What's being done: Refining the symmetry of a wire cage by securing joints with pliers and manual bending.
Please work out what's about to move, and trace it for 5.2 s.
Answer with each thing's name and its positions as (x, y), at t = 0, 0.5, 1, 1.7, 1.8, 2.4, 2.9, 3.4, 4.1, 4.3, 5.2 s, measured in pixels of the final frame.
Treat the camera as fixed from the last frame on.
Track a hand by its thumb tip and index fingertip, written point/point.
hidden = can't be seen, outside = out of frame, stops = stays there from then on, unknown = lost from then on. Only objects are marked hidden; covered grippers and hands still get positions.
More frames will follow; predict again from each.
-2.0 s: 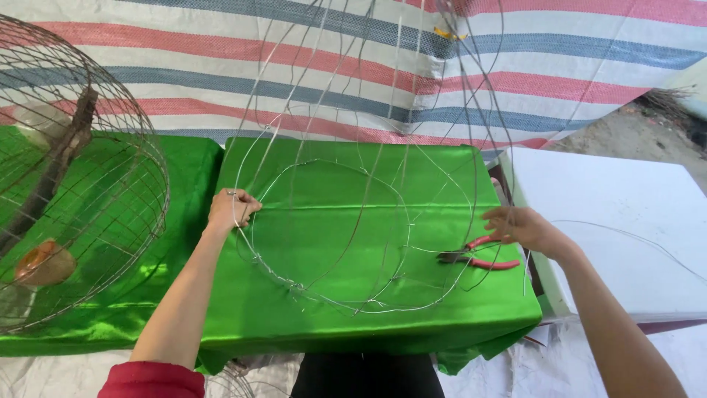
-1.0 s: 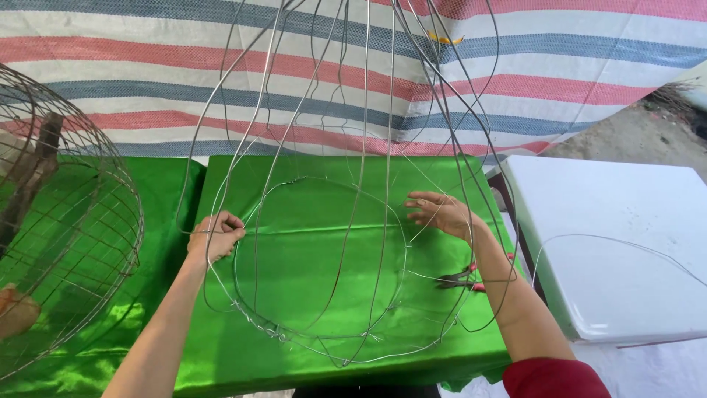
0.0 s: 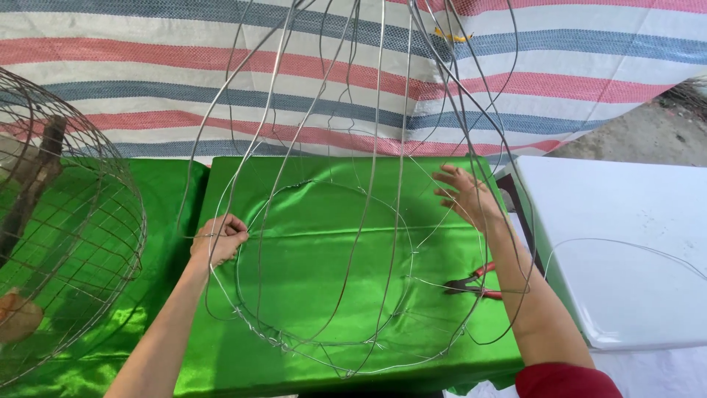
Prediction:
silver wire cage frame: (348, 182) (344, 184) (341, 183) (345, 184) (344, 184) (342, 183) (342, 182) (341, 180) (328, 171) (315, 165) (318, 173)
left hand: (247, 238)/(246, 234) (246, 237)/(245, 234) (246, 236)/(243, 233) (245, 238)/(245, 234) (245, 239)/(245, 234) (245, 233)/(242, 233) (247, 243)/(242, 233) (182, 253)/(198, 250) (169, 220)/(189, 213) (161, 189)/(179, 185) (296, 347)/(310, 338)
right hand: (455, 169)/(443, 165) (440, 179)/(435, 179) (435, 177)/(429, 178) (437, 168)/(431, 175) (436, 169)/(431, 175) (433, 178)/(431, 177) (433, 177)/(432, 177) (436, 179)/(428, 181) (444, 174)/(437, 176) (441, 175)/(435, 179) (433, 188)/(429, 188)

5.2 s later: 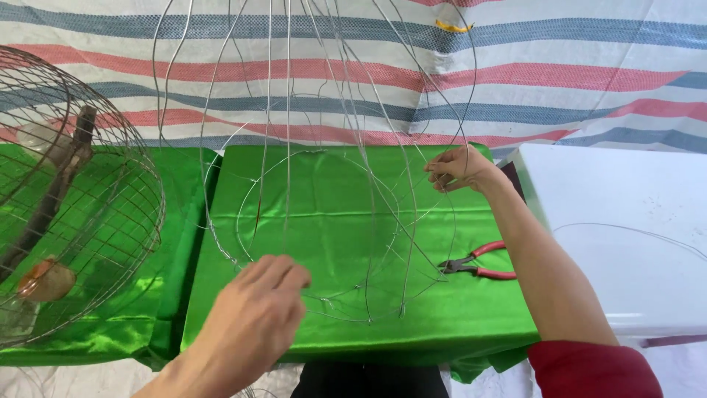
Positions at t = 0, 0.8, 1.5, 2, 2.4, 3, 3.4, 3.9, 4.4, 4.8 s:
left hand: (291, 299)/(304, 291) (380, 215)/(385, 212) (406, 211)/(405, 212) (403, 212)/(402, 209) (401, 211)/(404, 206) (400, 212)/(404, 206) (402, 210)/(405, 203) (403, 209)/(407, 203) (399, 204)/(403, 203) (404, 205)/(402, 208)
right hand: (429, 168)/(426, 170) (431, 171)/(431, 170) (437, 181)/(434, 175) (431, 172)/(427, 178) (432, 166)/(429, 173) (478, 277)/(474, 244) (489, 280)/(477, 247) (425, 209)/(422, 195) (409, 190)/(405, 192) (406, 191)/(406, 198)

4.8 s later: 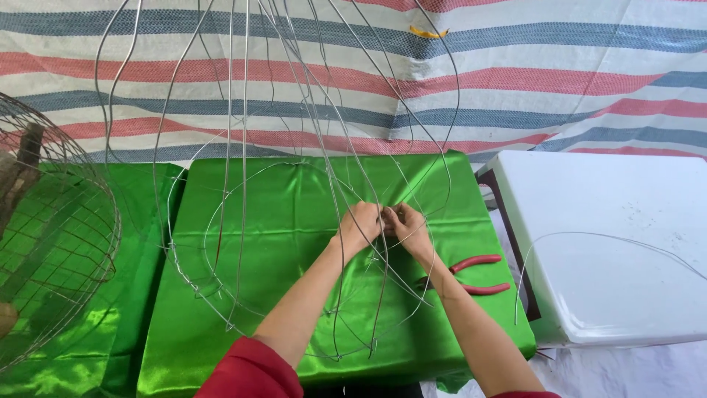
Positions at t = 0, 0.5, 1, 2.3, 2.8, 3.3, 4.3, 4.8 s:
left hand: (382, 221)/(381, 224) (383, 223)/(381, 222) (383, 219)/(382, 218) (383, 218)/(381, 216) (374, 216)/(373, 217) (375, 214)/(375, 219) (356, 226)/(360, 214) (339, 233)/(347, 216)

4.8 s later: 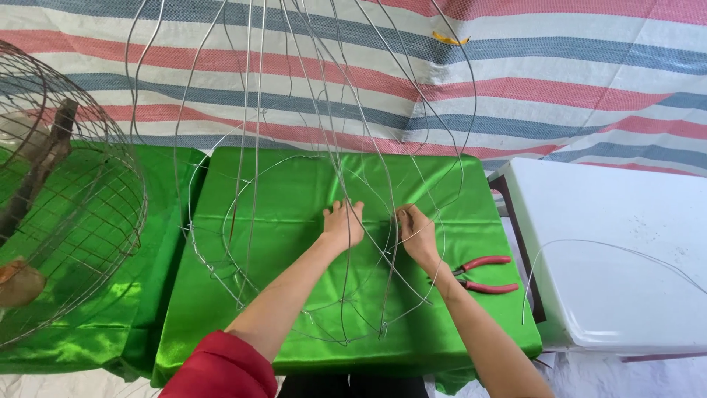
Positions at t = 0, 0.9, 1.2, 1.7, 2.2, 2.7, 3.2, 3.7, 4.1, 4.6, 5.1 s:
silver wire cage frame: (309, 168) (331, 176) (327, 175) (330, 175) (331, 176) (316, 171) (317, 163) (334, 157) (339, 160) (339, 162) (331, 158)
left hand: (351, 227)/(360, 212) (137, 256)/(157, 269) (179, 259)/(192, 237) (190, 255)/(191, 231) (208, 391)/(231, 358) outside/(494, 387) (578, 205)/(591, 211) (628, 193)/(629, 198) (663, 212)/(670, 214) (675, 211)/(681, 212) (656, 178)/(652, 181)
right hand: (402, 214)/(395, 215) (406, 214)/(400, 215) (411, 211)/(404, 212) (401, 215)/(399, 215) (408, 217)/(406, 215) (446, 217)/(446, 218) (510, 230)/(508, 222) (476, 279)/(486, 250) (478, 294)/(478, 260) (497, 284)/(473, 260) (469, 290)/(466, 267)

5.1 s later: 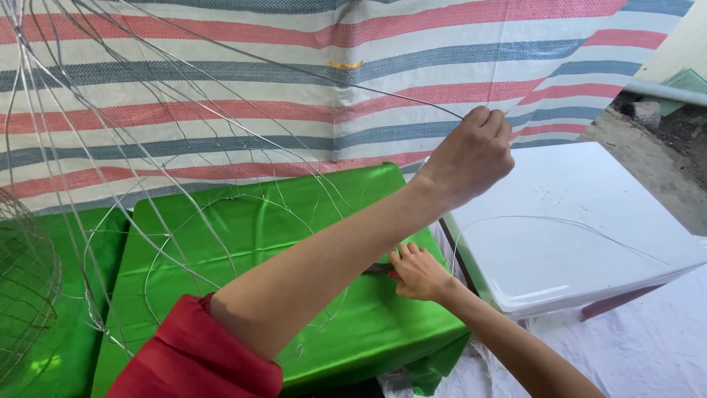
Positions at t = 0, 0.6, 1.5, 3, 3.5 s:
silver wire cage frame: (215, 186) (195, 186) (173, 192) (166, 195) (166, 196)
red-handled pliers: (391, 269) (426, 219) (423, 176) (428, 170) (427, 167)
left hand: (487, 147)/(483, 150) (462, 86)/(464, 106) (439, 66)/(445, 87) (419, 73)/(423, 91) (419, 77)/(425, 94)
right hand: (404, 283)/(398, 262) (434, 197)/(412, 188) (440, 165)/(423, 160) (440, 150)/(429, 152) (441, 145)/(429, 152)

